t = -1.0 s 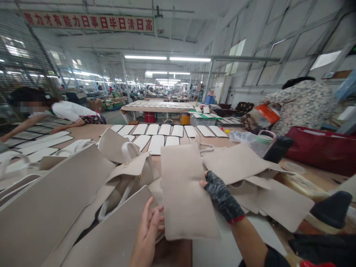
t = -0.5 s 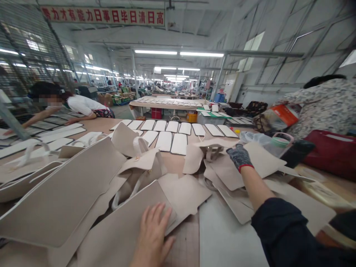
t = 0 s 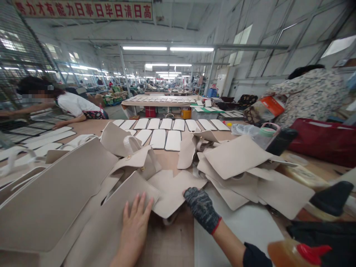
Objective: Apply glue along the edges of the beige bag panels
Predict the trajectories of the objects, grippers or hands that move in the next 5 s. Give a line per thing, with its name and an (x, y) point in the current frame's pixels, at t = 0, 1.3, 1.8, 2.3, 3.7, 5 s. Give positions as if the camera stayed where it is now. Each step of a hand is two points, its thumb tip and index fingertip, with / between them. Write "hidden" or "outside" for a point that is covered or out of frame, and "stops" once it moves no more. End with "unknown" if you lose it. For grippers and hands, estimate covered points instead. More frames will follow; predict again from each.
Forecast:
glue bottle with red nozzle: (292, 254) (297, 252) outside hidden (254, 232) outside
beige bag panel: (175, 191) (183, 206) (177, 208) (181, 219) (182, 218) (184, 217)
left hand: (141, 215)/(153, 199) (192, 216)/(191, 206) (193, 215)/(193, 219) (203, 226)/(204, 220) (204, 224)/(204, 217) (205, 224)/(205, 217)
right hand: (189, 200)/(182, 194) (279, 248)/(301, 242) outside/(284, 246) unknown

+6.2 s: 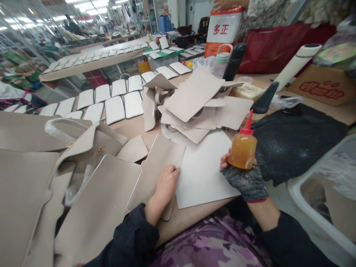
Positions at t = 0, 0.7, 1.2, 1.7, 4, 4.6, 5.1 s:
glue bottle with red nozzle: (243, 150) (239, 148) (236, 147) stops
beige bag panel: (157, 173) (159, 176) (163, 179) (173, 186) (184, 85) (182, 81) (182, 81)
beige bag panel: (97, 208) (97, 208) (97, 208) (97, 208) (117, 202) (162, 184) (183, 175)
left hand: (178, 175)/(181, 173) (157, 173)/(158, 160) (147, 168)/(144, 165) (154, 181)/(151, 166) (94, 195)/(103, 190) (148, 161)/(155, 161) (189, 165)/(191, 163)

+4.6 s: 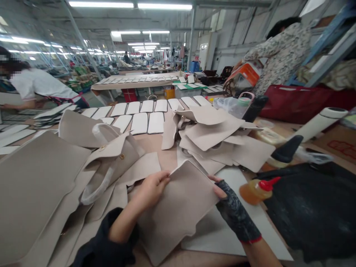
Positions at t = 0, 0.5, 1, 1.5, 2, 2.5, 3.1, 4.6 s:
glue bottle with red nozzle: (255, 191) (255, 191) (255, 191) (255, 191) (254, 197) (252, 204) (247, 222) (238, 209)
beige bag panel: (175, 208) (197, 205) (184, 211) (152, 187) (173, 207) stops
left hand: (168, 179)/(173, 181) (206, 196)/(207, 194) (197, 201)/(195, 200) (170, 195)/(171, 197) (196, 210)/(192, 207) (193, 211)/(192, 208) (191, 204)/(197, 199) (191, 203)/(195, 196)
right hand: (215, 186)/(210, 177) (217, 210)/(211, 206) (204, 225)/(200, 216) (170, 207)/(164, 196) unknown

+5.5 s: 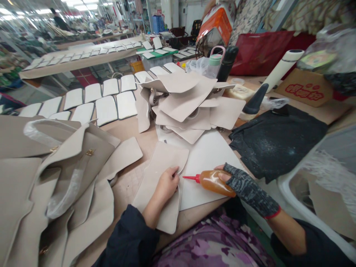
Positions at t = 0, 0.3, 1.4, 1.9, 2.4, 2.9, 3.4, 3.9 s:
glue bottle with red nozzle: (216, 182) (217, 189) (232, 203) (250, 148) (242, 148) (234, 148) stops
beige bag panel: (161, 184) (161, 184) (161, 182) (161, 184) (159, 185) (160, 186) (164, 193) (169, 179)
left hand: (177, 176)/(180, 168) (177, 176)/(180, 168) (178, 176)/(180, 169) (180, 183)/(185, 183) (176, 193)/(182, 189) (166, 196)/(177, 177) (150, 179)/(145, 171) (153, 191)/(148, 171)
right hand: (220, 173)/(215, 170) (220, 178)/(214, 177) (234, 187)/(224, 189) (248, 155)/(239, 147) unknown

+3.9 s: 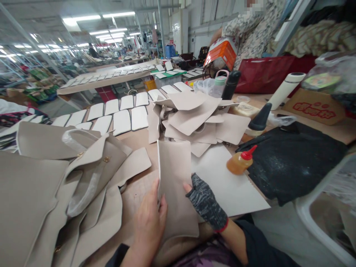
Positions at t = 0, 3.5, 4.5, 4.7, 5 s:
glue bottle with red nozzle: (239, 162) hidden (210, 177) (205, 172) (202, 166)
beige bag panel: (176, 189) (139, 133) stops
beige bag panel: (132, 165) (157, 193) stops
left hand: (161, 198)/(157, 178) (172, 188)/(168, 183) (170, 183)/(174, 181) stops

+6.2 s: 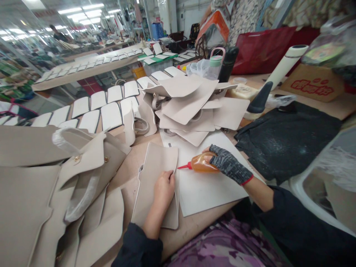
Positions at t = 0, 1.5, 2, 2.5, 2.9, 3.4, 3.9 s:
glue bottle with red nozzle: (205, 163) (221, 194) (241, 152) (235, 153) (235, 153) (235, 153) hidden
beige bag panel: (156, 183) (158, 184) (157, 185) (159, 192) (161, 189) (154, 181) (135, 113)
left hand: (173, 175)/(174, 172) (174, 180)/(179, 177) (172, 191)/(180, 183) (150, 184)/(142, 175) (144, 192)/(139, 183) (138, 195)/(131, 176) (116, 206)/(87, 202)
right hand: (207, 156)/(204, 153) (224, 179)/(217, 179) (242, 155)/(234, 146) (230, 168)/(235, 157) (174, 181)/(174, 173) (162, 171)/(161, 164) (142, 101)/(142, 94)

